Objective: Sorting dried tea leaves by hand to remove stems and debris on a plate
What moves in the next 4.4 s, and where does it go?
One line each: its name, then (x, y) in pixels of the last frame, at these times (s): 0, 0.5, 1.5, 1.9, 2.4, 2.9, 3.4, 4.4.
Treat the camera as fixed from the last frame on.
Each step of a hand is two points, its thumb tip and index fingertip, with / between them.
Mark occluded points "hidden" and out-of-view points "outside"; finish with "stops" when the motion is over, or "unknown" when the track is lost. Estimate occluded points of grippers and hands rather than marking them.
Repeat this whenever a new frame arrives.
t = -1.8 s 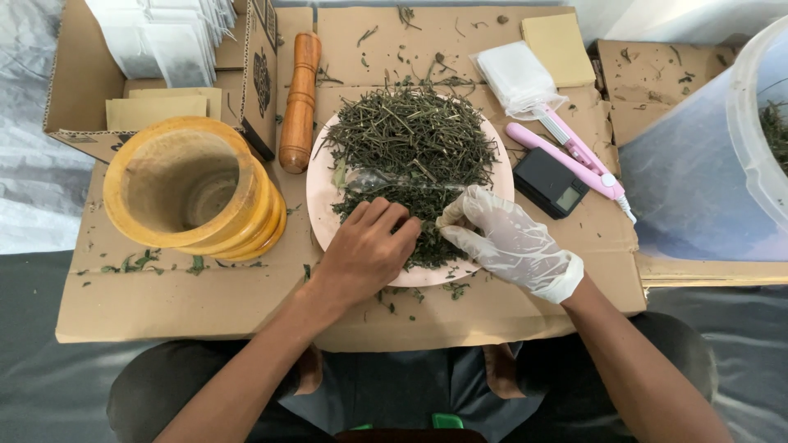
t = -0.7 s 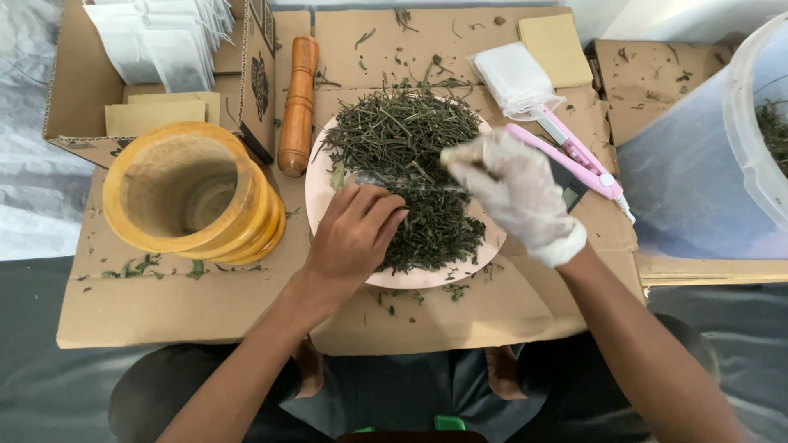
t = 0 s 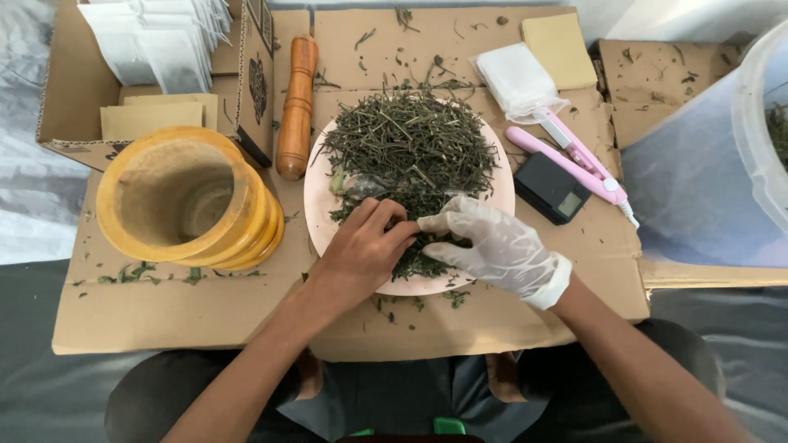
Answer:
left hand: (412, 230)/(411, 234) (412, 225)/(412, 226) (408, 222)/(410, 225) (416, 222)/(418, 221) (425, 230)/(415, 210) (418, 223)/(415, 226) (422, 230)/(415, 230) (374, 221)/(376, 212)
right hand: (430, 251)/(426, 223) (436, 222)/(438, 211) (446, 231)/(446, 220) (439, 232)/(437, 221) (449, 221)/(449, 210) (450, 234)/(444, 222) (432, 236)/(432, 223) (446, 241)/(445, 209)

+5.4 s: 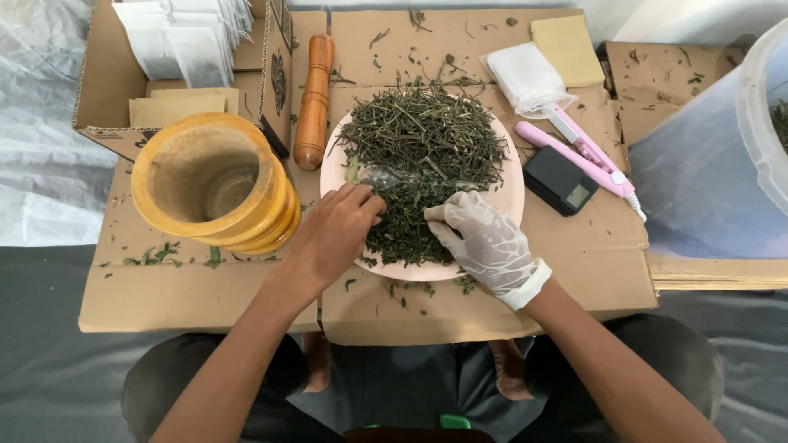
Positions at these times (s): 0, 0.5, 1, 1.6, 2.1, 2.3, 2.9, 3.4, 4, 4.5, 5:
small dried tea stem: hidden hidden (424, 212) (433, 102) hidden hidden hidden hidden hidden hidden hidden
left hand: (373, 214)/(379, 211) (374, 211)/(377, 207) (419, 219)/(418, 217) (410, 194)/(405, 180) (417, 221)/(419, 205) (412, 217)/(419, 207) (429, 221)/(438, 219) (433, 220)/(431, 226) (429, 218)/(430, 216) (433, 218)/(428, 220) (427, 213)/(420, 219)
right hand: (431, 230)/(426, 218) (443, 217)/(436, 204) (429, 220)/(423, 207) (433, 111)/(435, 101) (457, 232)/(461, 204) (457, 230)/(456, 213) (465, 223)/(458, 211) (458, 220)/(456, 200) (455, 221)/(452, 209) (449, 218)/(448, 212) (447, 239)/(444, 225)

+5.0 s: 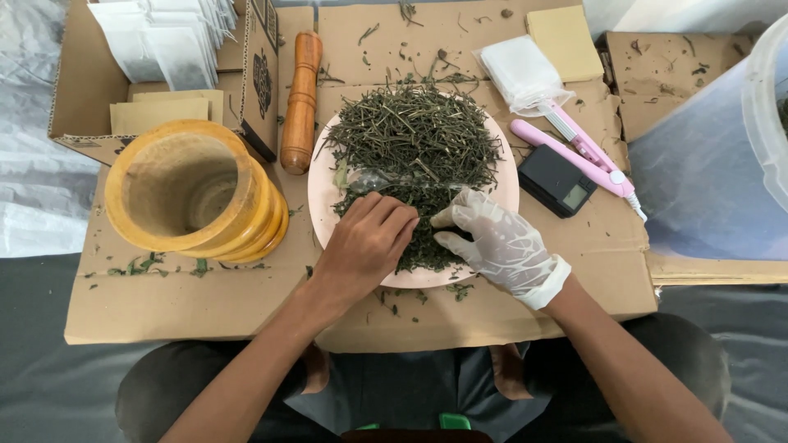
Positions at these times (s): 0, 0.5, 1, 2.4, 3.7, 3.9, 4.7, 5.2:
left hand: (418, 216)/(411, 222) (424, 222)/(426, 222) (424, 223)/(436, 223) (425, 221)/(430, 207) (381, 216)/(378, 213) (384, 221)/(384, 216) (406, 245)/(402, 246) (402, 226)/(395, 233)
right hand: (440, 243)/(437, 227) (447, 224)/(450, 216) (441, 223)/(440, 228) (436, 221)/(433, 232) (453, 242)/(450, 212) (446, 236)/(440, 220) (435, 248)/(424, 237) (445, 242)/(435, 234)

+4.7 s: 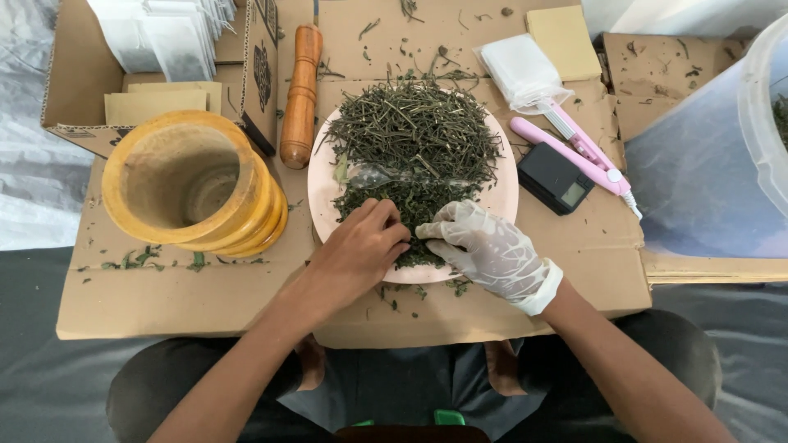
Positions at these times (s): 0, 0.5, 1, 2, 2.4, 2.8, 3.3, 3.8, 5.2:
small dried tea stem: hidden hidden (417, 226) (418, 226) (421, 214) (428, 94) hidden hidden hidden
left hand: (403, 243)/(399, 244) (399, 224)/(392, 231) (412, 222)/(406, 230) (416, 223)/(409, 231) (416, 211)/(416, 212) (389, 193)/(384, 192) (398, 220)/(395, 220) (396, 209)/(392, 214) (395, 208)/(396, 208)
right hand: (432, 247)/(421, 235) (442, 240)/(432, 233) (426, 237)/(426, 223) (426, 241)/(422, 222) (428, 225)/(424, 210) (434, 104)/(435, 91) (447, 234)/(445, 215) (447, 221)/(451, 209) (427, 225)/(429, 214)

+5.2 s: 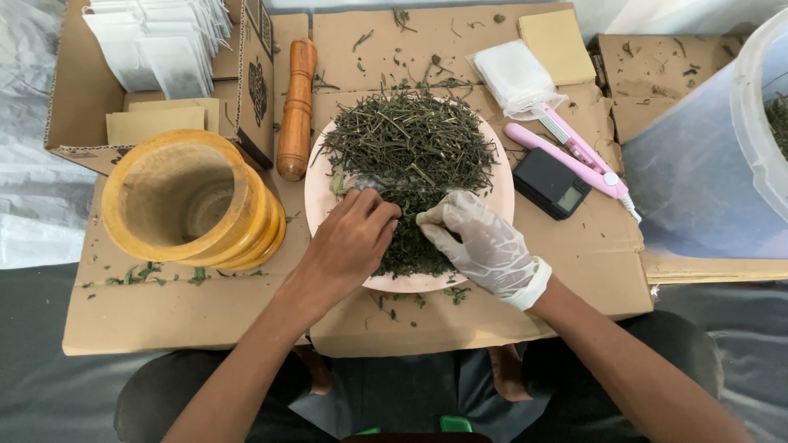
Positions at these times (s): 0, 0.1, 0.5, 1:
left hand: (392, 217)/(393, 217) (395, 216)/(394, 218) (427, 224)/(419, 220) (420, 221)/(416, 221)
right hand: (424, 234)/(426, 222) (431, 225)/(431, 217) (428, 224)/(428, 214) (434, 220)/(428, 216)

